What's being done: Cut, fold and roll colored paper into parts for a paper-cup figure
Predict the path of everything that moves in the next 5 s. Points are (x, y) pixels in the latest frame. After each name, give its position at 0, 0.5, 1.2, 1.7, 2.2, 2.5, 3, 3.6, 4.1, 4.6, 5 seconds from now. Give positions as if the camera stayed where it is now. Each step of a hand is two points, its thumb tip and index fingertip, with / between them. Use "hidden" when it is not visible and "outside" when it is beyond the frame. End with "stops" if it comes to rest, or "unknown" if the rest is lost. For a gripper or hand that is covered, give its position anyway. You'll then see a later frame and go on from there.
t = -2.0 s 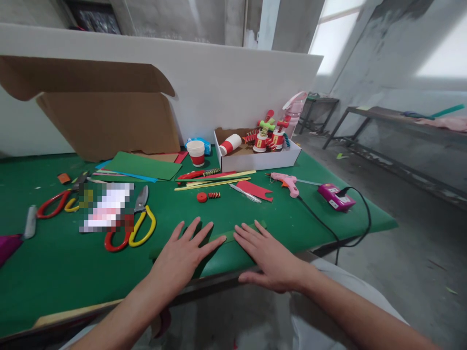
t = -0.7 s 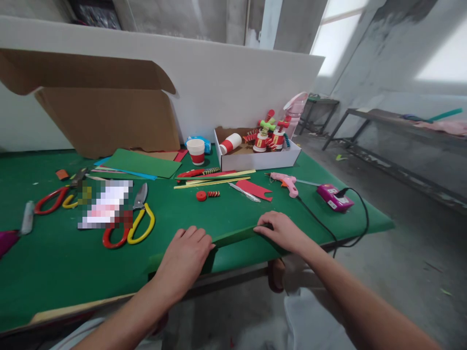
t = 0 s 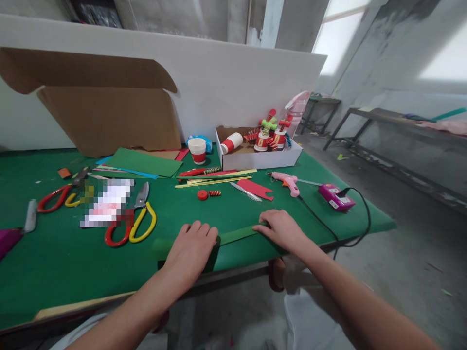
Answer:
wide green paper strip: (220, 239) (220, 241) (220, 240) (218, 243) (218, 241) (206, 244) (201, 246) stops
left hand: (210, 238)/(214, 237) (216, 250)/(244, 238) (216, 247)/(242, 238) (215, 249)/(242, 239) (218, 251)/(235, 241) (174, 232)/(180, 227) (170, 259)/(159, 267) (171, 254)/(162, 267) (169, 254)/(162, 266) (168, 251)/(163, 263) (168, 250)/(164, 262)
right hand: (253, 226)/(261, 229) (253, 226)/(261, 228) (251, 240)/(248, 220) (249, 268)/(248, 232) (220, 239)/(213, 214) (210, 251)/(204, 226) (204, 275)/(196, 238) (205, 281)/(195, 242) unknown

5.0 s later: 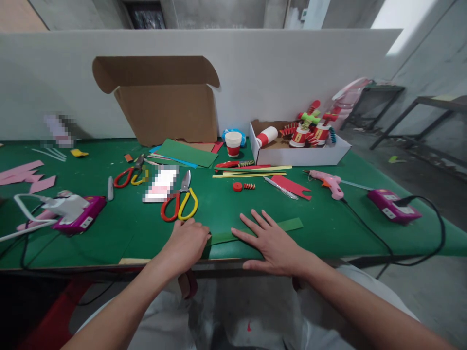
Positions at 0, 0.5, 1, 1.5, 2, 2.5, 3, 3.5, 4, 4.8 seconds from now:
left hand: (208, 233)/(204, 243) (238, 257)/(235, 231) (249, 278)/(236, 241) (225, 275)/(215, 236) (219, 271)/(208, 232) (237, 263)/(231, 239) (241, 273)/(230, 236) (232, 272)/(228, 238) (247, 274)/(233, 237) (214, 275)/(200, 242)

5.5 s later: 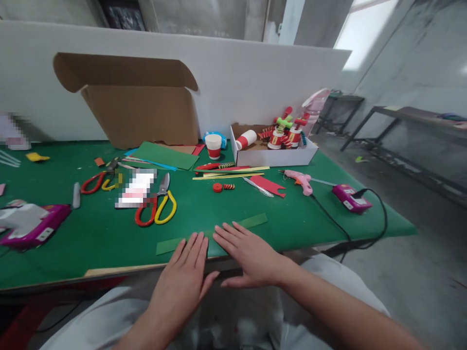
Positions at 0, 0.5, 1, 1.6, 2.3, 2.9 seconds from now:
left hand: (215, 269)/(208, 240) (214, 270)/(207, 240) (216, 259)/(203, 233) (193, 278)/(190, 245) (193, 277)/(190, 245) (179, 288)/(185, 253)
right hand: (221, 289)/(213, 237) (246, 269)/(235, 228) (253, 263)/(243, 223) unknown

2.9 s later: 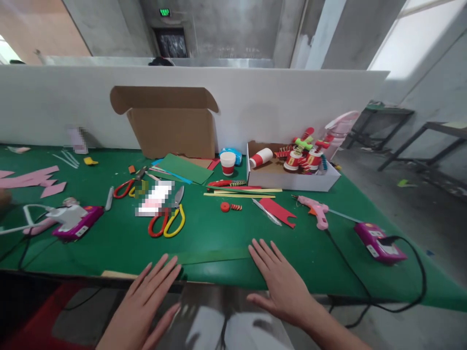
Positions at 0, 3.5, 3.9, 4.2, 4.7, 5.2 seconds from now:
wide green paper strip: (215, 256) (211, 258) (211, 258) (211, 258) (210, 257) (228, 241)

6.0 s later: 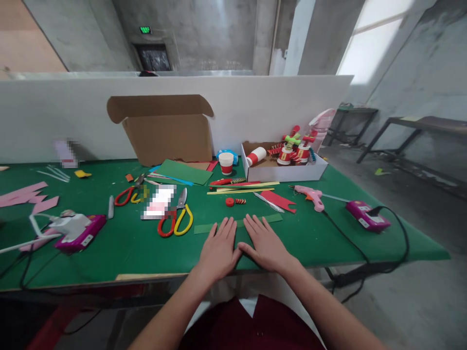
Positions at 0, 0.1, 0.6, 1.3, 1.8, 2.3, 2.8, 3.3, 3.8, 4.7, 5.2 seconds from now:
left hand: (240, 242)/(236, 222) (235, 244)/(228, 223) (213, 244)/(206, 225) (210, 244)/(205, 225) unknown
right hand: (236, 243)/(242, 220) (236, 243)/(242, 220) (221, 248)/(232, 221) (237, 249)/(237, 223) (267, 240)/(264, 217) (264, 212)/(262, 216) (257, 215)/(259, 216) (255, 202)/(255, 205) (252, 191)/(255, 190) (248, 193)/(251, 197) (249, 190)/(253, 200)

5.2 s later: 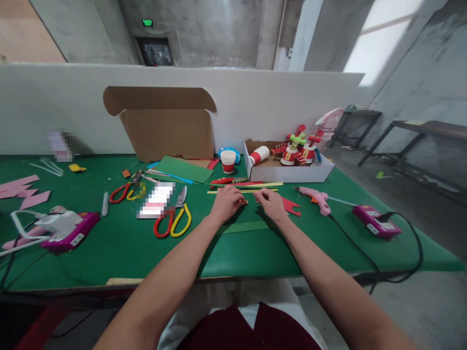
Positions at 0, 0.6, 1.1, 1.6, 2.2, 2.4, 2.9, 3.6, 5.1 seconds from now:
right hand: (253, 191)/(257, 201) (251, 192)/(257, 203) (252, 192)/(257, 202) (250, 196)/(255, 201) (250, 195)/(256, 200) (249, 196)/(254, 202) (251, 195)/(256, 199) (251, 195)/(255, 199) (248, 200)/(248, 202)

